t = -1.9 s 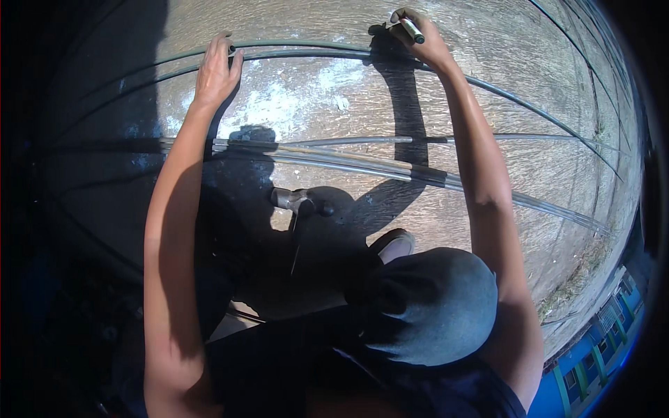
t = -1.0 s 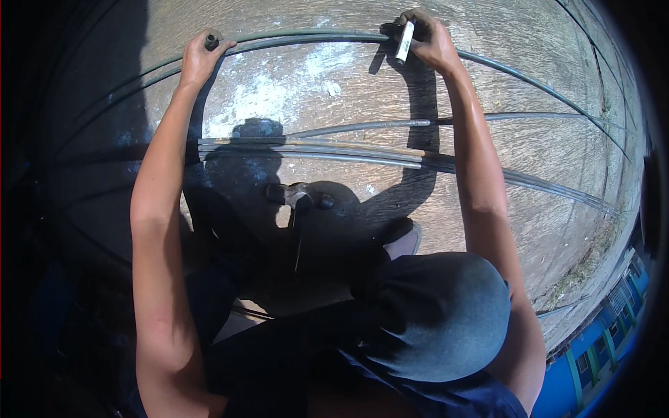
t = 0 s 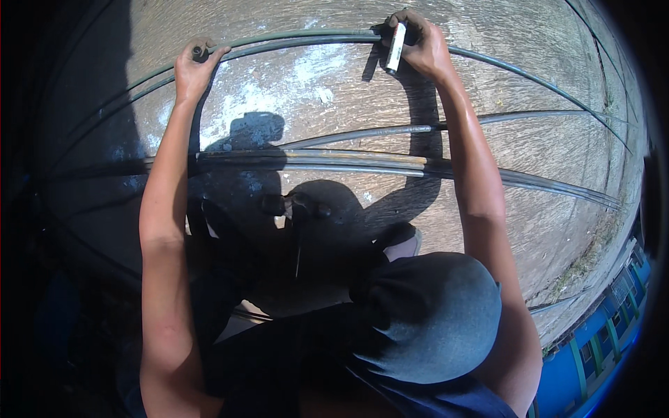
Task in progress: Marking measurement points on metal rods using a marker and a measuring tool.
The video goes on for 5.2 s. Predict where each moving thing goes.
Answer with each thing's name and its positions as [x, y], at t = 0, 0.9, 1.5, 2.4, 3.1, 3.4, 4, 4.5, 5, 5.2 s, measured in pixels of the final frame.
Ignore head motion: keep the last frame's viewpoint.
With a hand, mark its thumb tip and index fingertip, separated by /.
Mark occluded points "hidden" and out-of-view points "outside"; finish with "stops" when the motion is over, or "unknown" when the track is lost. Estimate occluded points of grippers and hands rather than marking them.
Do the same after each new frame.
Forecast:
white marker pen: [396, 47] [403, 39] [129, 151] [29, 205] [37, 170] [67, 144] [81, 140] stops
black marker cap: [199, 52] [213, 51] hidden hidden [43, 178] [64, 147] [75, 148] stops
long greenish metal rod: [298, 33] [315, 32] [161, 91] [161, 91] [161, 91] [161, 91] [154, 100] [150, 100] [148, 104] [148, 106]
long dark gray metal rod: [298, 42] [315, 39] [165, 102] [165, 102] [165, 102] [165, 102] [156, 118] [153, 110] stops
left hand: [226, 47]/[211, 48] [237, 60]/[213, 46] [56, 192]/[65, 199] [18, 214]/[25, 216] [43, 179]/[45, 174] [66, 153]/[63, 145] [80, 146]/[74, 142] stops
right hand: [387, 40]/[390, 26] [399, 39]/[397, 23] [129, 147]/[120, 125] [27, 204]/[28, 193] [35, 173]/[38, 162] [66, 141]/[68, 132] [82, 142]/[78, 130] [81, 143]/[77, 132] stops

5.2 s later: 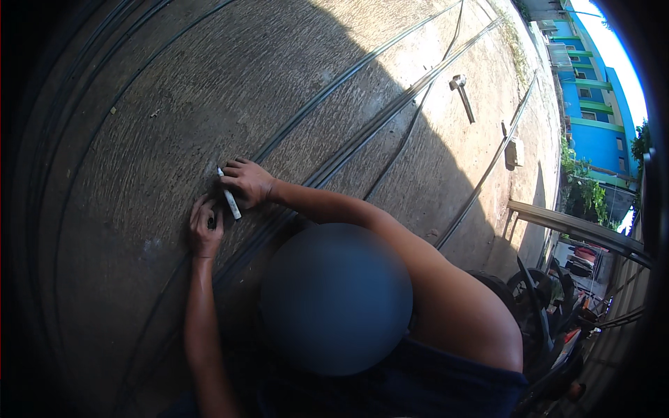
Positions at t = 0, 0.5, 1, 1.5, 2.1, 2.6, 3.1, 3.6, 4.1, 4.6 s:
white marker pen: [229, 195] [229, 195] [241, 170] [247, 175] [243, 177] [244, 173] [242, 175] [245, 172] [247, 171] [243, 175]
black marker cap: [212, 222] [212, 224] [217, 214] stops
long greenish metal rod: [282, 126] [282, 128] [288, 125] [278, 133] [273, 136] [276, 134] [271, 137] [270, 136] [270, 138] [264, 143]
long dark gray metal rod: [286, 131] [286, 132] [291, 131] [283, 138] [279, 139] [280, 136] [276, 140] [275, 139] [275, 141] [269, 146]
left hand: [216, 209]/[212, 214] [216, 209]/[215, 206] [223, 203]/[217, 204] [221, 205]/[215, 194] stops
right hand: [232, 200]/[221, 184] [233, 200]/[222, 182] [232, 171]/[222, 153] [230, 190]/[233, 185] stops

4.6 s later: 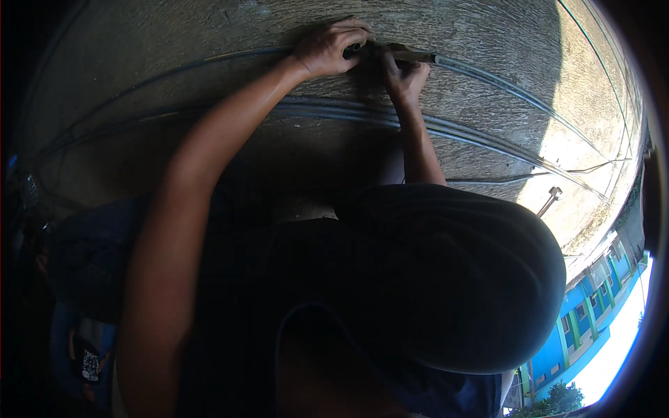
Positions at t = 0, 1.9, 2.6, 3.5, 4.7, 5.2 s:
white marker pen: [409, 55] [398, 54] [435, 55] [210, 8] [393, 41] [426, 53]
black marker cap: [352, 50] [233, 33] [240, 25] [91, 50] [215, 35] [201, 47]
long greenish metal rod: [444, 59] [307, 46] [345, 43] [351, 23] [282, 36] [309, 33]
long dark gray metal rod: [444, 65] [303, 50] [303, 50] [303, 50] [281, 51] [309, 40]
left hand: [360, 51]/[371, 39] [255, 16]/[244, 6] [251, 23]/[239, 11] [95, 46]/[97, 38] [237, 33]/[216, 31] [229, 47]/[203, 43]
right hand: [385, 49]/[388, 46] [401, 52]/[395, 28] [425, 53]/[423, 38] [202, 12]/outside [383, 32]/[381, 28] [423, 42]/[426, 33]

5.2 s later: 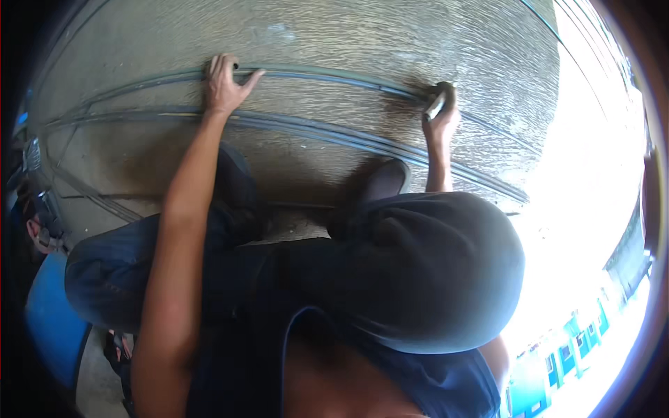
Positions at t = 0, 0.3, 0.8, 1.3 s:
white marker pen: [436, 103] [438, 109] [404, 99] [408, 94]
long greenish metal rod: [334, 72] [342, 73] [316, 70] [319, 70]
long dark gray metal rod: [334, 79] [342, 81] [315, 79] [319, 79]
right hand: [434, 93]/[438, 85] [435, 100]/[445, 89] [403, 92]/[400, 78] [403, 87]/[397, 78]

